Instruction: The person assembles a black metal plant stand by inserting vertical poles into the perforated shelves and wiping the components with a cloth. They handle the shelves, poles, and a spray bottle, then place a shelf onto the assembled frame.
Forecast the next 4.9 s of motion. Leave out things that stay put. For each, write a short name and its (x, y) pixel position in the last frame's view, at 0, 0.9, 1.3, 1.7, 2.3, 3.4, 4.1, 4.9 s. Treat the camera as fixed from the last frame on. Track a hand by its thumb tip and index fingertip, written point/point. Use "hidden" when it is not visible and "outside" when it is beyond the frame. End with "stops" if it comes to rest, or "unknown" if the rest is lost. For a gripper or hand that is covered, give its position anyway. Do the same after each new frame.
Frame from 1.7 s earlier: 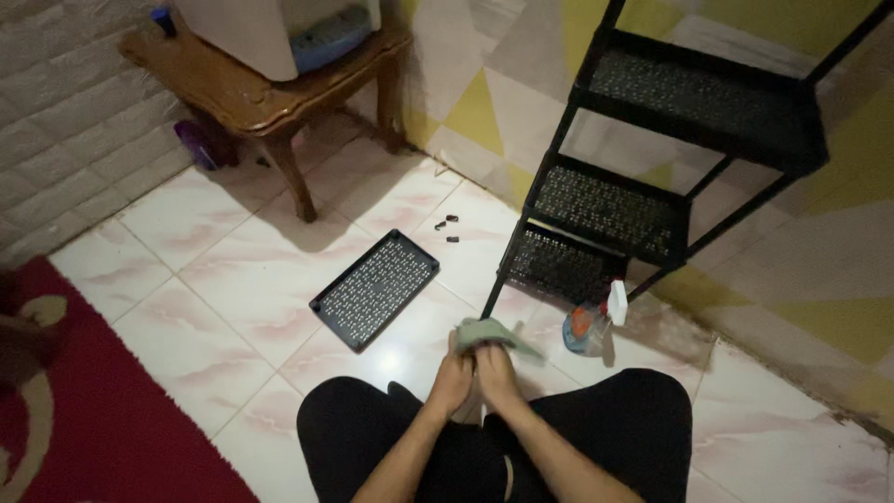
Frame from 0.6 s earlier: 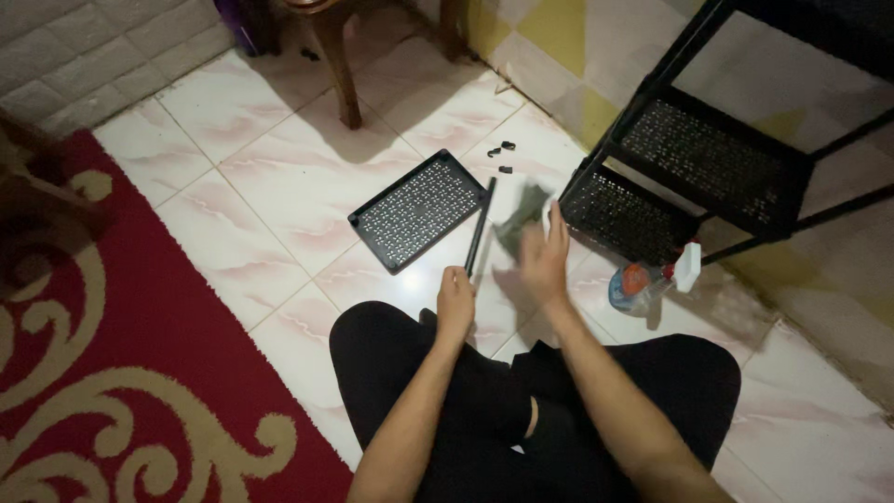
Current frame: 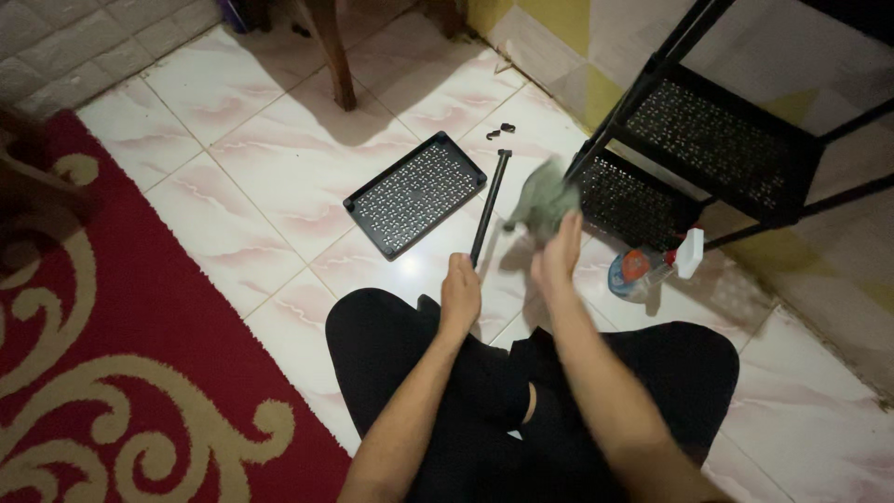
black pole: (487, 217) (499, 256) (517, 262) (519, 269) (480, 243) (521, 263) (527, 263) (523, 272)
green cloth: (542, 200) (521, 245) (531, 257) (516, 267) (578, 257) (522, 241) (549, 215) (541, 227)
left hand: (468, 260)/(472, 265) (473, 267)/(468, 262) (467, 272)/(461, 271) (472, 279)/(484, 270) (439, 267)/(438, 269) (507, 305)/(504, 301) (510, 307)/(500, 310) (501, 293)/(512, 308)
right hand: (567, 215)/(557, 203) (506, 279)/(502, 251) (504, 280)/(506, 256) (507, 276)/(506, 262) (564, 262)/(562, 248) (530, 217)/(521, 225) (562, 186)/(544, 197) (564, 221)/(535, 226)

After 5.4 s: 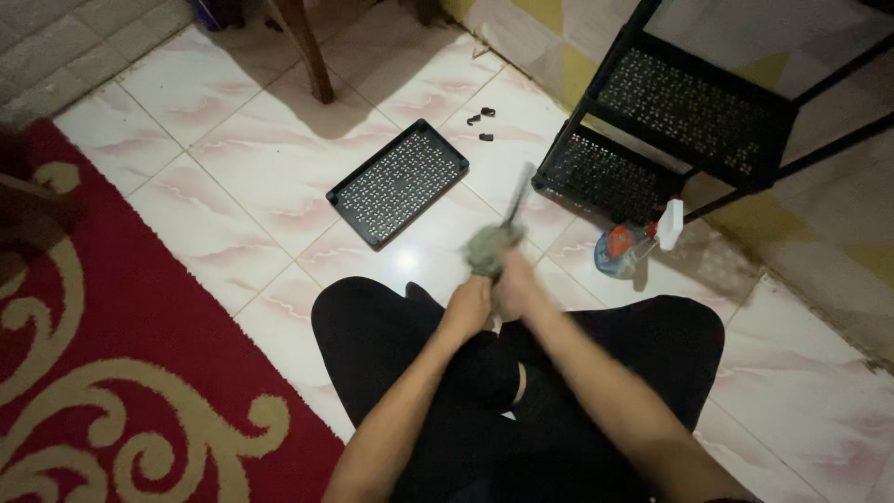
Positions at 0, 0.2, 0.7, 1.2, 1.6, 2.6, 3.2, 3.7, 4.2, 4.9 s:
black pole: (504, 228) (514, 249) (493, 215) (492, 215) (495, 221) (472, 223) (511, 230) (507, 250) (484, 237) (487, 220)
green cloth: (490, 247) (524, 211) (476, 230) (478, 237) (500, 249) (551, 226) (514, 225) (529, 231) (511, 214) (497, 264)
left hand: (489, 280)/(490, 284) (497, 290)/(495, 297) (499, 269)/(491, 263) (503, 274)/(501, 267) (454, 206)/(458, 208) (367, 209)/(379, 202) (476, 248)/(462, 247) (480, 271)/(468, 268) (447, 255)/(441, 250) (460, 251)/(452, 240)
right hand: (523, 207)/(518, 227) (518, 207)/(513, 223) (495, 205)/(487, 222) (493, 212)/(488, 217) (499, 246)/(493, 250) (550, 232)/(539, 230) (553, 202)/(536, 199) (534, 230)/(514, 228) (497, 260)/(519, 215) (541, 246)/(510, 243)

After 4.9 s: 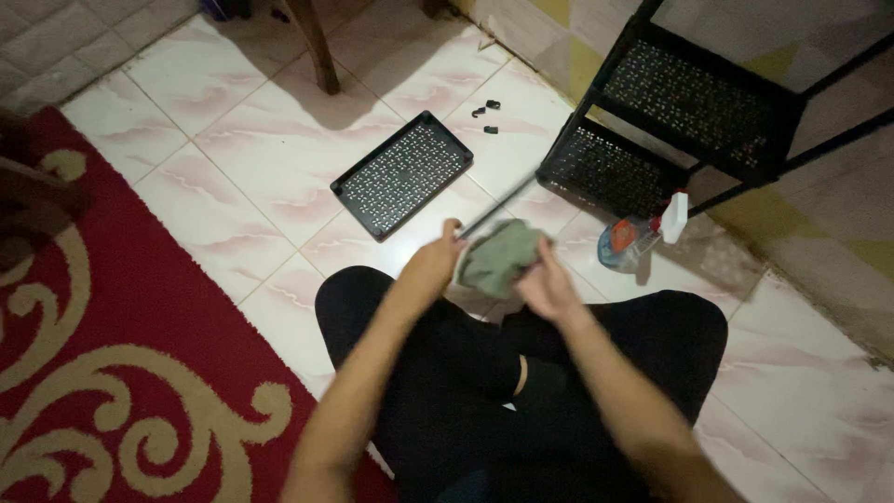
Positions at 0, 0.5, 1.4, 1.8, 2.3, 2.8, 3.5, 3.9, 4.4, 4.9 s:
black pole: (489, 214) (507, 246) (493, 241) (464, 204) (515, 245) (504, 234) (473, 187) (596, 172) outside outside
green cloth: (499, 258) (543, 214) (518, 243) (568, 216) (532, 219) (504, 222) (499, 235) (485, 239) stops
left hand: (462, 245)/(455, 234) (486, 274)/(475, 264) (456, 253)/(455, 253) (427, 240)/(426, 231) (503, 270)/(498, 263) (492, 276)/(486, 267) (442, 245)/(438, 232) (552, 242)/(553, 221) (677, 159)/(682, 140) (843, 1)/outside
right hand: (543, 240)/(513, 237) (580, 195)/(563, 198) (495, 263)/(507, 252) (554, 210)/(554, 209) (547, 190)/(536, 201) (494, 219)/(485, 232) (493, 220)/(494, 230) (588, 221)/(574, 194) outside outside

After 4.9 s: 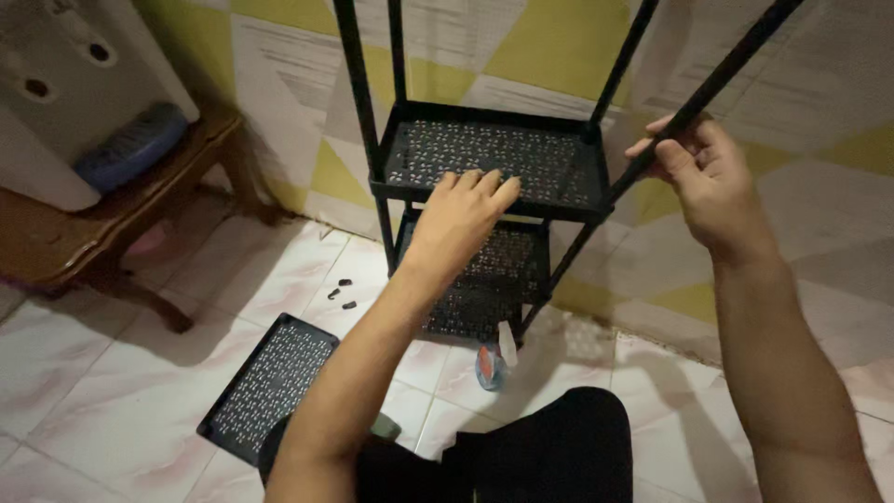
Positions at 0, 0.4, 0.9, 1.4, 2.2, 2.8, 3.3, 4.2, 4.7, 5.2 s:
black pole: (705, 92) (668, 85) (657, 85) (653, 69) (653, 94) (648, 96) (646, 109) (644, 106) (646, 101) (654, 101)
left hand: (492, 206)/(510, 182) (471, 205)/(486, 183) (613, 183)/(606, 150) (615, 186)/(591, 176) (496, 212)/(473, 158) (491, 209)/(470, 167) (492, 210)/(469, 166) (493, 210)/(473, 167) stops
right hand: (663, 142)/(655, 131) (620, 157)/(617, 142) (616, 155)/(615, 128) outside/(656, 55) outside/(712, 45) (680, 15)/(685, 65) (584, 141)/(602, 176) (591, 119)/(607, 158) (609, 95)/(620, 137) outside/(697, 32)

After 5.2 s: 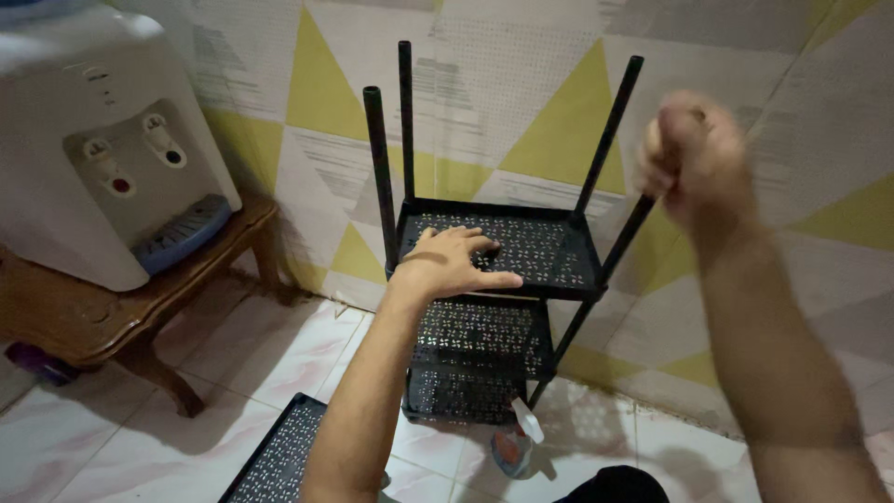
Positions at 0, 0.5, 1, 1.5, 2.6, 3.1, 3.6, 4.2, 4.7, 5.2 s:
right hand: (661, 106)/(678, 146) (597, 227)/(604, 252) (626, 230)/(639, 242) (635, 181)/(651, 209) (667, 109)/(664, 152) (721, 85)/(713, 137) (617, 197)/(627, 225) (633, 199)/(648, 233) (687, 110)/(701, 152) (676, 132)/(690, 172)

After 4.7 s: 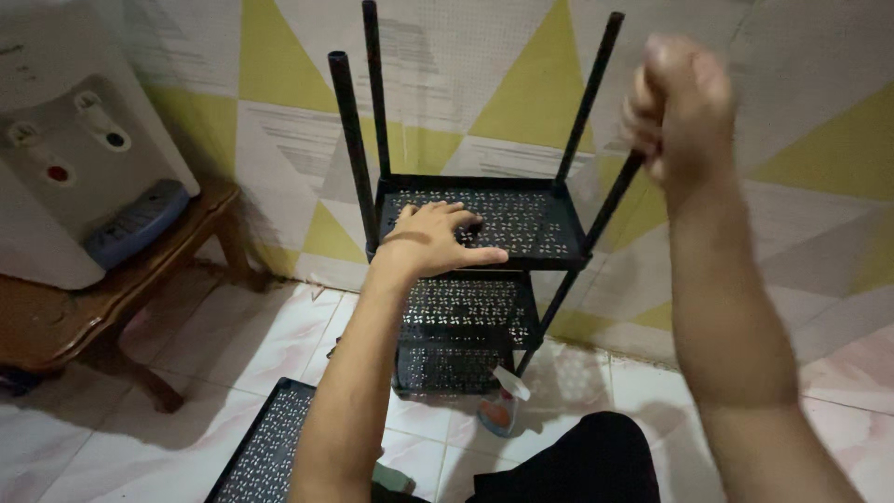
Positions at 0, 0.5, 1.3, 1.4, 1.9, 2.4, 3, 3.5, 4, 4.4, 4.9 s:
black pole: (633, 163) (632, 157) (629, 145) (628, 150) (638, 149) (637, 151) (640, 146) (641, 152) (635, 146) (650, 146) (655, 143)
black tiered plant stand: (468, 279) (468, 279) (468, 279) (468, 279) (474, 265) (475, 268) (476, 265) (480, 272) (477, 267) (485, 258) (484, 249)
left hand: (500, 261)/(474, 221) (502, 256)/(474, 218) (369, 164)/(337, 162) (357, 162)/(384, 177) (385, 177)/(384, 194) (335, 118)/(364, 180) (357, 42)/(366, 100) (367, 184)/(387, 211) (358, 173)/(380, 201) (356, 177)/(379, 208) (362, 180)/(383, 211)
right hand: (657, 62)/(672, 103) (646, 85)/(662, 124) (600, 176)/(613, 195) (597, 187)/(614, 203) (595, 163)/(593, 188) (639, 158)/(645, 183) (658, 63)/(664, 102) (595, 179)/(601, 212) (657, 43)/(672, 101) (604, 166)/(617, 204) (603, 165)/(619, 198)

